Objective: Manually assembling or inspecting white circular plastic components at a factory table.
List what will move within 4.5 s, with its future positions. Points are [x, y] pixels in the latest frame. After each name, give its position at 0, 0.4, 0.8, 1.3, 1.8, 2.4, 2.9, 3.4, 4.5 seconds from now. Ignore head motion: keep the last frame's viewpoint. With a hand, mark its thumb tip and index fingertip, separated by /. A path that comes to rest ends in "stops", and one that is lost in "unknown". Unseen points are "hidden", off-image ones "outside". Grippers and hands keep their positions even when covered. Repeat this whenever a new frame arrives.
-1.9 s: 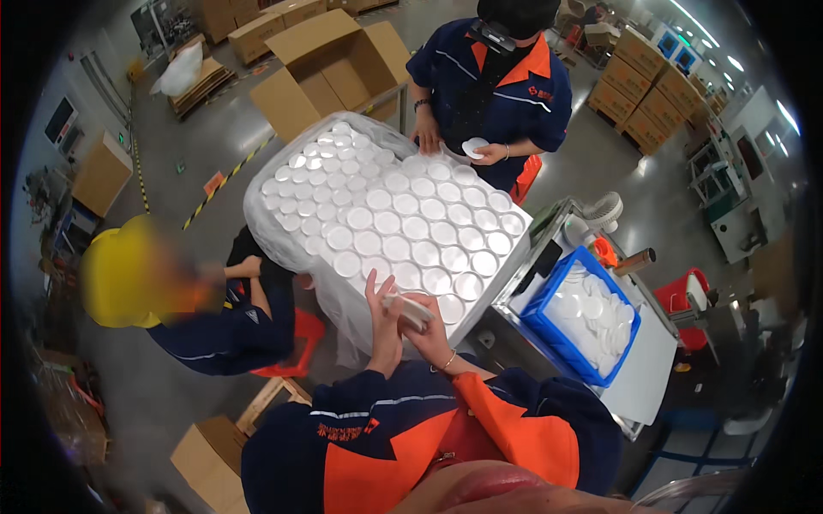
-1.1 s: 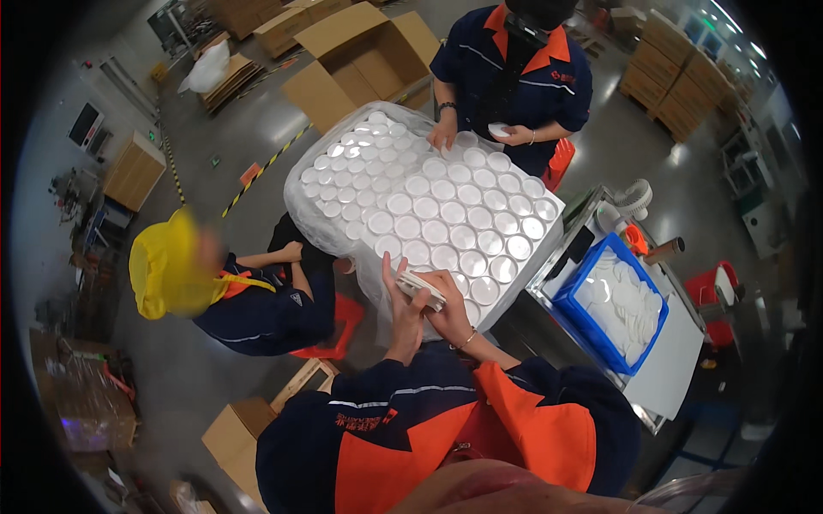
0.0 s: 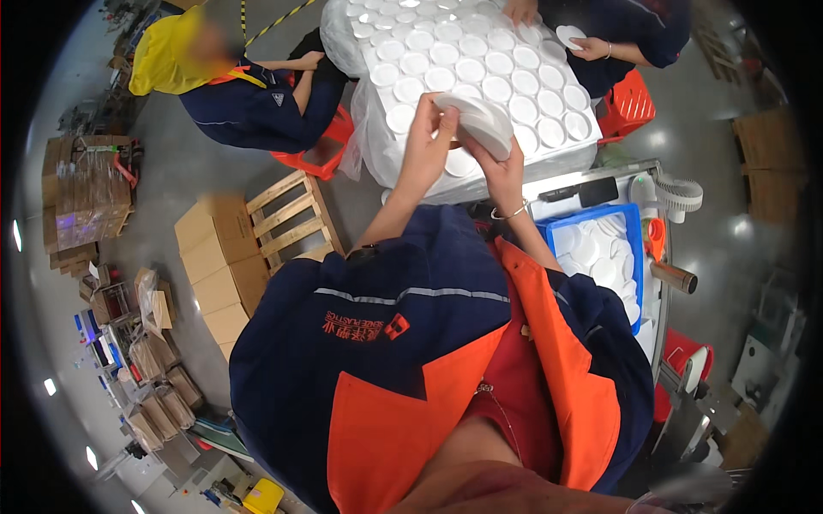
stack of white plastic discs: [476, 125] [469, 178] [465, 192] [471, 185] [465, 193] [461, 201] [468, 202] [486, 190] [490, 182]
left hand: [453, 108]/[453, 102] [469, 157]/[464, 142] [440, 162]/[439, 146] [434, 155]/[425, 124] [464, 174]/[475, 170] [464, 184]/[460, 176] [457, 120]/[454, 116] [483, 148]/[473, 135] [476, 164]/[471, 159]
right hand: [470, 141]/[478, 118] [465, 198]/[466, 173] [465, 210]/[465, 181] [471, 198]/[469, 173] [461, 211]/[459, 184] [458, 216]/[446, 186] [466, 211]/[459, 189] [484, 193]/[479, 179] [484, 184]/[483, 168]

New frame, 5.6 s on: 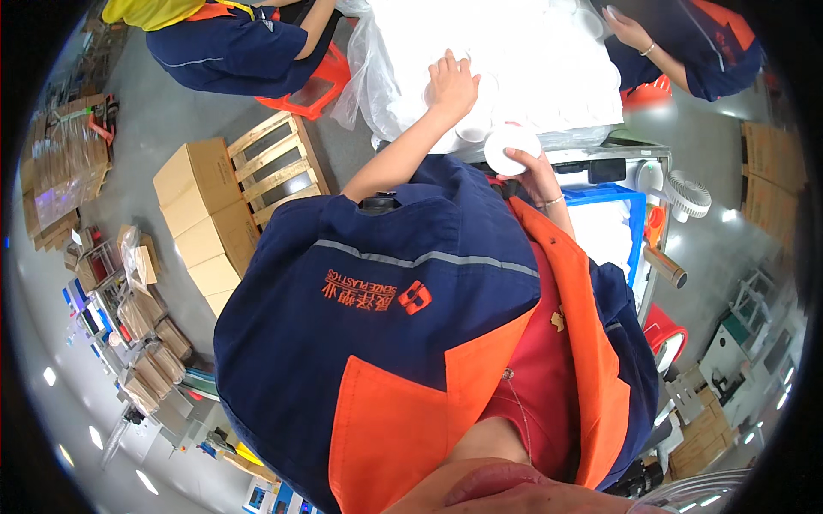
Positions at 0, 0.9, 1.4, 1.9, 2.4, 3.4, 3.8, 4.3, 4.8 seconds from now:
stack of white plastic discs: [512, 149] [509, 145] [438, 152] [426, 157] [425, 164] [432, 143] [446, 130] [464, 119] [468, 120]
left hand: [476, 77]/[464, 60] [494, 113]/[489, 95] [425, 115]/[423, 117] [422, 29]/[414, 19] [434, 74]/[443, 51] [429, 125]/[437, 108] [441, 103]/[444, 97] [388, 13]/[381, 9] [415, 41]/[417, 18]
right hand: [509, 150]/[506, 127] [507, 145]/[511, 125] [436, 148]/[432, 136] [424, 156]/[432, 141] [423, 164]/[432, 149] [445, 140]/[441, 129] [464, 124]/[449, 108] [476, 115]/[468, 110] [482, 116]/[475, 111]

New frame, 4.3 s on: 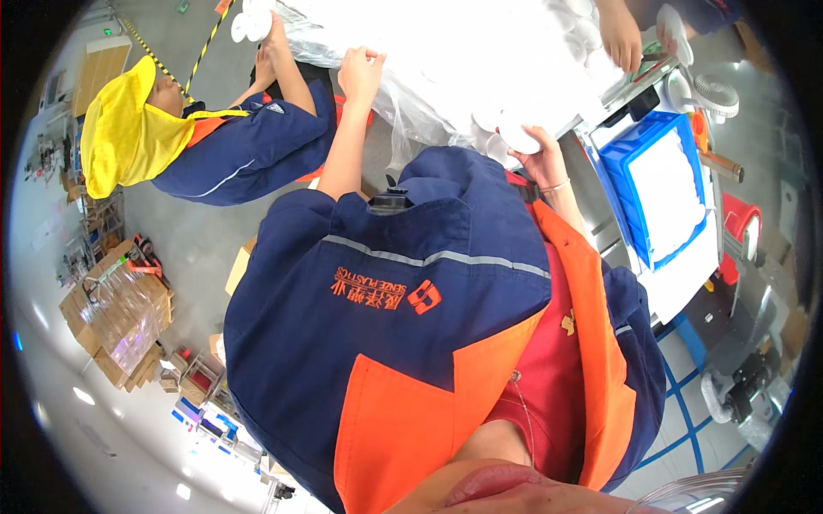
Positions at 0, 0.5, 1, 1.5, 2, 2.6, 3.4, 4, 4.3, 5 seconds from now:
stack of white plastic discs: [519, 134] [523, 132] [516, 130] [516, 144] [515, 141] [516, 141] [508, 138] [507, 145] [505, 149] [508, 144]
left hand: [384, 57]/[373, 56] [427, 72]/[414, 49] [412, 63]/[400, 49] [498, 127]/[491, 106] [464, 83]/[461, 84] [403, 46]/[391, 32] [402, 36]/[388, 21] [467, 91]/[458, 86] [408, 36]/[395, 21] [421, 47]/[416, 28]
right hand: [529, 126]/[519, 123] [533, 124]/[525, 120] [527, 121]/[517, 118] [523, 136]/[513, 131] [525, 131]/[511, 125] [529, 132]/[516, 128] [521, 129]/[509, 124] [517, 134]/[505, 129] [513, 140]/[503, 134] [519, 134]/[508, 127]

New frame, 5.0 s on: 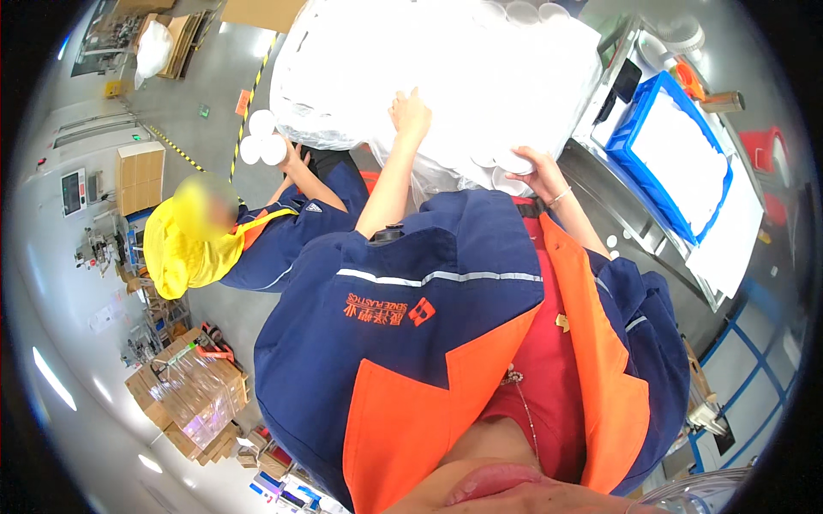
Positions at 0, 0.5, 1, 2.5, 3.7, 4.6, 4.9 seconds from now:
stack of white plastic discs: [513, 159] [515, 167] [505, 159] [521, 168] [531, 165] [527, 158] [525, 158]
left hand: [420, 102]/[411, 87] [414, 107]/[416, 94] [406, 96]/[405, 72] [465, 106]/[445, 89] [469, 88]/[461, 84] [501, 107]/[482, 92] [505, 116]/[486, 106]
right hand: [518, 147]/[509, 145] [519, 156]/[509, 153] [510, 145]/[501, 146] [523, 157]/[515, 155] [537, 156]/[526, 149] [532, 150]/[522, 146] [530, 149]/[522, 146]

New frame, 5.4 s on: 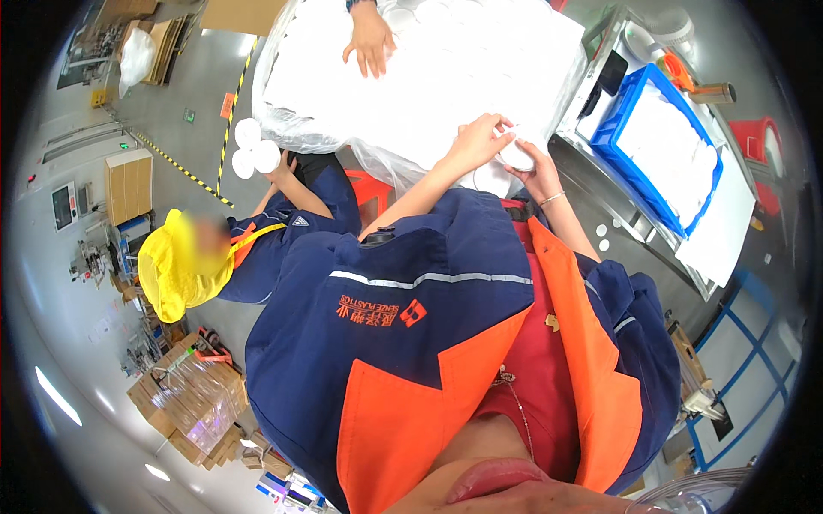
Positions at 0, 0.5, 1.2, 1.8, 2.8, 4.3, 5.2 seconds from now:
stack of white plastic discs: [516, 153] [534, 157] [552, 134] [559, 128] [567, 124] [573, 106] [581, 106]
left hand: [512, 139]/[504, 127] [520, 138]/[514, 136] [488, 90]/[473, 82] [525, 96]/[505, 84] [551, 108]/[543, 107] [553, 93]/[546, 93] [567, 79]/[552, 62]
right hand: [525, 142]/[513, 139] [536, 149]/[525, 142] [552, 126]/[538, 126] [557, 123]/[544, 122] [570, 113]/[554, 114] [577, 99]/[562, 99] [582, 97]/[570, 96]

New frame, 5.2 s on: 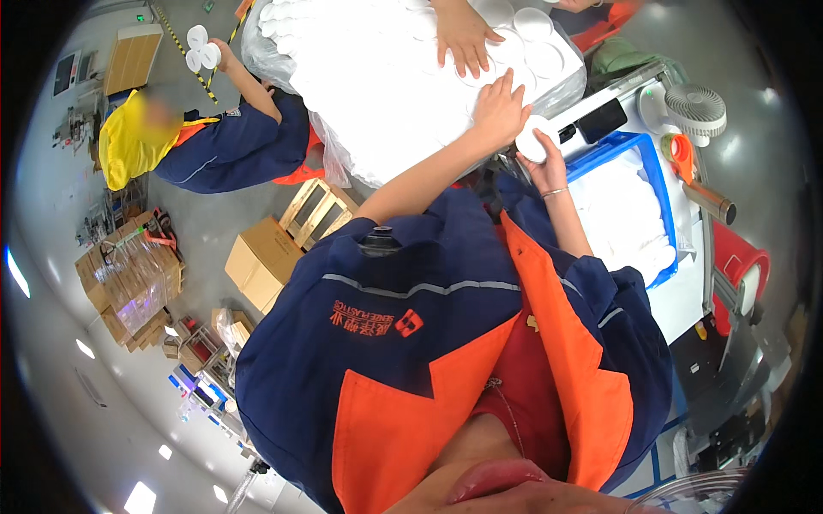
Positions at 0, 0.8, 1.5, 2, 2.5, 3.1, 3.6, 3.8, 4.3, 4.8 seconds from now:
stack of white plastic discs: [535, 140] [543, 140] [513, 157] [450, 174] [461, 169] [461, 169] [481, 167] [478, 180] [441, 166] [441, 168]
left hand: [530, 107]/[523, 84] [532, 97]/[528, 82] [512, 180]/[510, 130] [458, 185]/[446, 148] [468, 186]/[460, 148] [472, 186]/[464, 144] [492, 190]/[484, 148] [489, 196]/[482, 157] [438, 174]/[416, 146] [419, 169]/[413, 168]
right hand: [538, 132]/[529, 125] [548, 134]/[539, 126] [516, 144]/[510, 134] [440, 156]/[429, 154] [454, 153]/[441, 152] [456, 156]/[443, 155] [480, 162]/[465, 160] [468, 161]/[448, 156] [442, 165]/[425, 155] [441, 175]/[426, 151]

